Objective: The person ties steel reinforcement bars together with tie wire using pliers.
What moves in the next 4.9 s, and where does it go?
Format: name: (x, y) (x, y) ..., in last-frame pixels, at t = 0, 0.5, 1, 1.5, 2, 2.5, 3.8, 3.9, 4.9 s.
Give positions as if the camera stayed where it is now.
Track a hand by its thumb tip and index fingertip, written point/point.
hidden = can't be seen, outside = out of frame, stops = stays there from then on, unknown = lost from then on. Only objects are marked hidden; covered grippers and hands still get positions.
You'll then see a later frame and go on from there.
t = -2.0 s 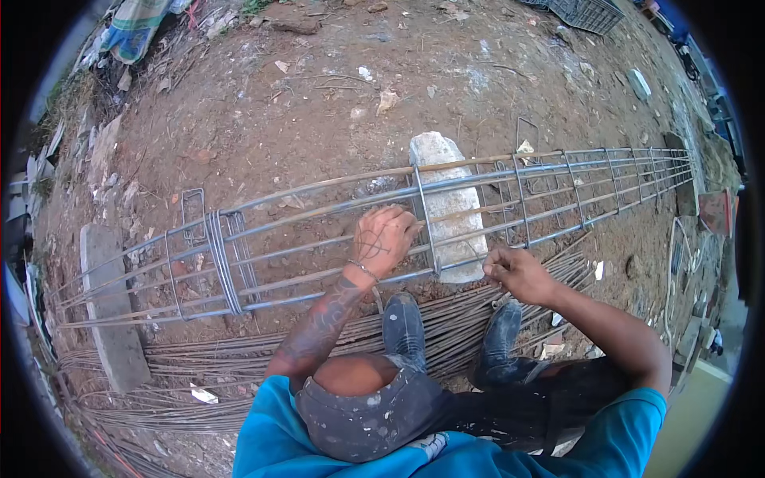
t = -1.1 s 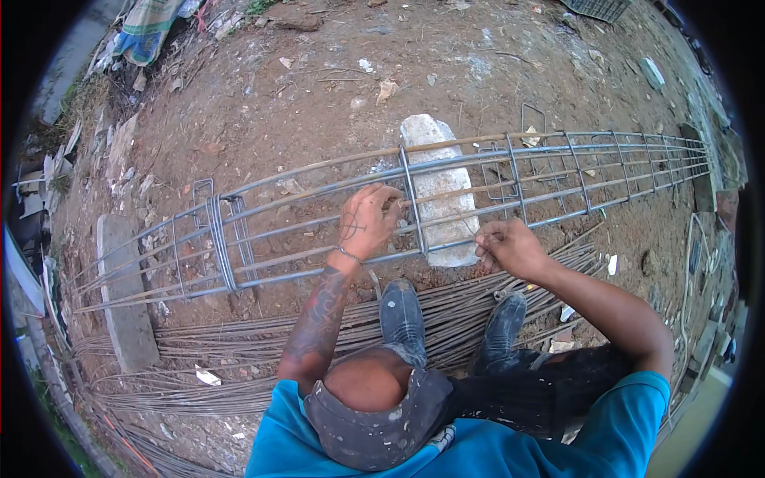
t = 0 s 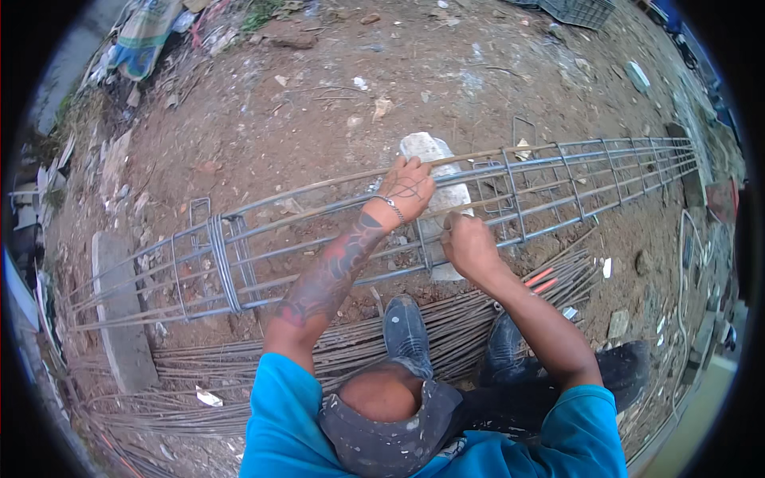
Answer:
left hand: (425, 192)/(423, 192) (461, 200)/(459, 195) (446, 189)/(443, 188) (431, 195)/(429, 195) (431, 196)/(425, 196) (424, 197)/(419, 196) (417, 219)/(420, 214) (417, 218)/(419, 213) (425, 213)/(423, 216)
right hand: (450, 235)/(454, 233) (447, 234)/(449, 232) (457, 249)/(454, 235) (445, 235)/(448, 234) (445, 236)/(442, 232) (451, 233)/(449, 232) (450, 233)/(452, 237) stops

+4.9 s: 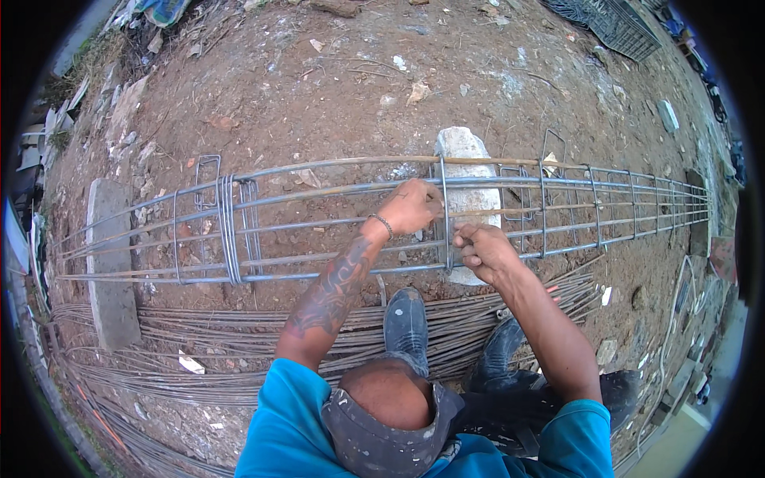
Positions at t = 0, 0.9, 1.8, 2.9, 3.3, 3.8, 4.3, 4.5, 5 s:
pliers with red and yellow handles: (550, 295) (550, 295) (550, 295) (550, 295) (550, 295) (550, 295) (550, 295) (550, 295) (517, 306)
short piece of tie wire: (449, 225) (439, 217) (440, 219) (453, 213) (445, 211) (440, 211) stops
left hand: (438, 207)/(436, 209) (423, 202)/(417, 205) (427, 202)/(423, 201) (452, 207)/(444, 206) (447, 205)/(439, 210) (441, 204)/(433, 207) (433, 231)/(437, 219) (419, 234)/(419, 213) (395, 232)/(395, 212)
right hand: (457, 229)/(452, 229) (452, 228)/(444, 227) (450, 242)/(451, 228) (452, 223)/(466, 205) (442, 215)/(455, 213) (449, 222)/(453, 213) (449, 214)/(466, 196) (482, 253)/(491, 238) (529, 307)/(526, 298)

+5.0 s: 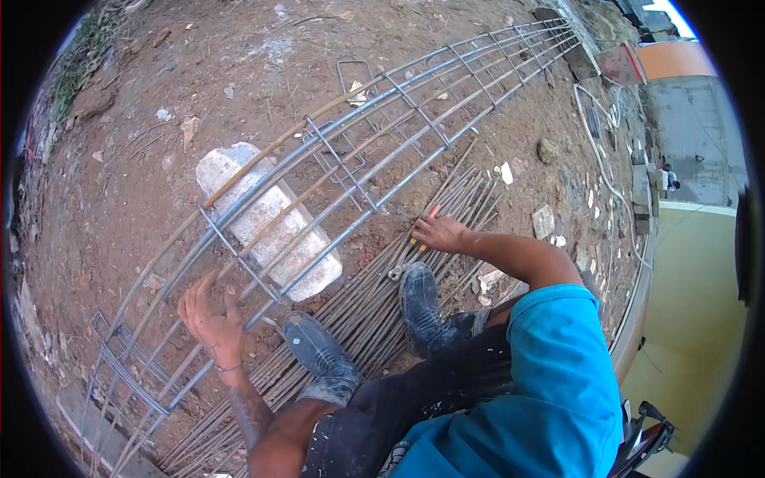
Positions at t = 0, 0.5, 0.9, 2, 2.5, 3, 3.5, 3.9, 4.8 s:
pliers with red and yellow handles: (416, 246) (421, 256) (452, 250) (315, 269) (305, 270) (302, 271) (287, 275) (305, 243) (362, 201)
left hand: (228, 289)/(213, 273) (225, 283)/(209, 269) (231, 288)/(215, 272) (251, 287)/(230, 267) (251, 281)/(246, 274) (253, 286)/(248, 279) (254, 290)/(245, 282) (328, 245)/(309, 216) (350, 222)/(345, 209)
right hand: (428, 239)/(421, 233) (432, 252)/(435, 244) (481, 255)/(476, 248) (334, 281)/(333, 264) (325, 284)/(322, 270) (326, 282)/(324, 285) (294, 282)/(314, 285) (300, 258)/(289, 217) (375, 210)/(374, 190)

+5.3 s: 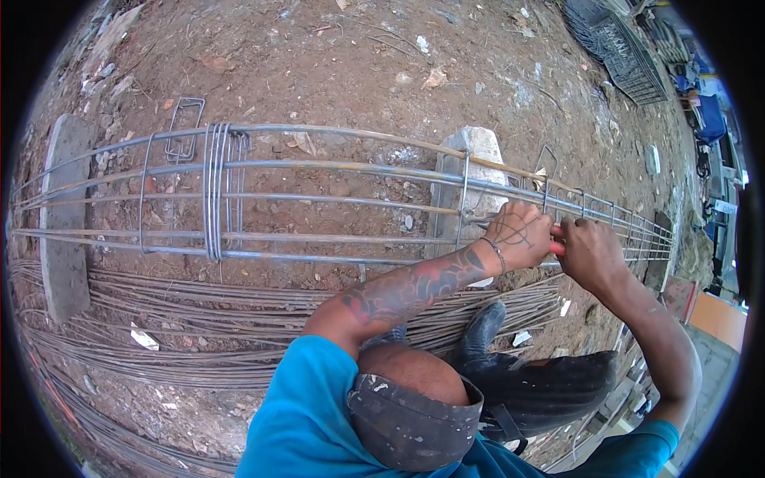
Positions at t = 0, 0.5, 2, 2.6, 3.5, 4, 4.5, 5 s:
pliers with red and yellow handles: (551, 239) (550, 246) (522, 231) (569, 326) (533, 307) (522, 321) (518, 322) (524, 318)
left hand: (543, 249)/(539, 235) (534, 265)/(535, 233) (550, 244)/(545, 231) (422, 271)/(427, 204) (372, 211)/(382, 184) (474, 204)/(495, 152) (537, 218)/(559, 177) (530, 208)/(554, 171)
right hand: (557, 249)/(568, 244) (548, 264)/(557, 262) (573, 249)/(579, 233) (567, 346)/(569, 348) (526, 330)/(527, 330) (515, 343)/(521, 340) (506, 348)/(514, 346) (508, 341)/(517, 341)

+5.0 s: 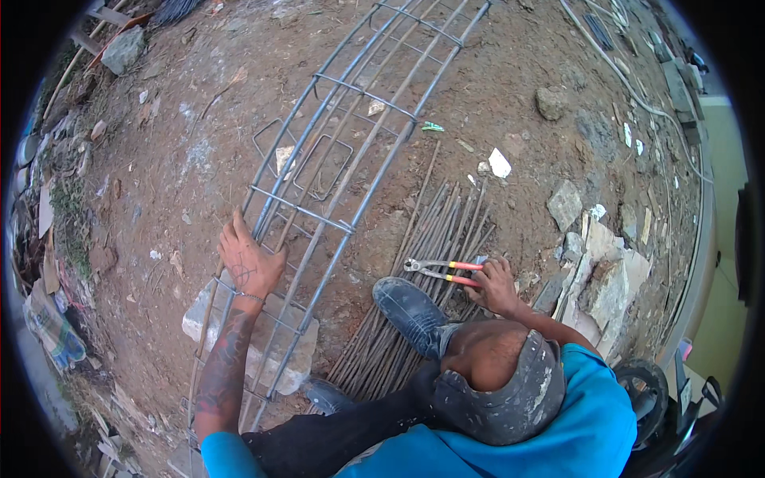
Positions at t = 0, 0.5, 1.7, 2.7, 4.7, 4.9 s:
coil of thin tie wire: (595, 131) (595, 131) (595, 131) (114, 121) hidden (139, 243)
left hand: (282, 246)/(240, 207) (279, 247)/(239, 206) (273, 269)/(234, 220) (37, 304)/(49, 262) (178, 366)/(173, 365) (133, 278)/(127, 276)
right hand: (474, 289)/(482, 279) (469, 292)/(475, 277) (593, 137)/(593, 129) unknown

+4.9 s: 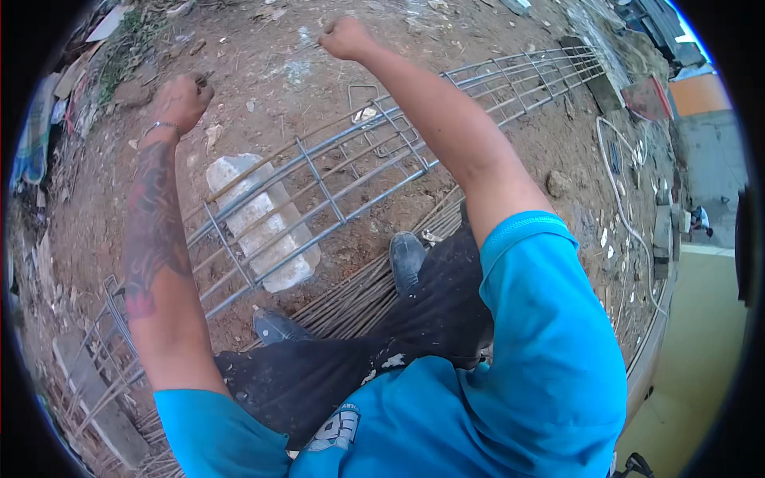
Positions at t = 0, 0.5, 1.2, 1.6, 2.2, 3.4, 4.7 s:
coil of thin tie wire: (201, 84) (188, 96) (228, 6) outside (301, 8) outside (375, 71)
left hand: (208, 84)/(196, 82) (180, 72)/(188, 80) outside unknown
right hand: (319, 39)/(328, 36) (293, 43)/(297, 35) outside unknown

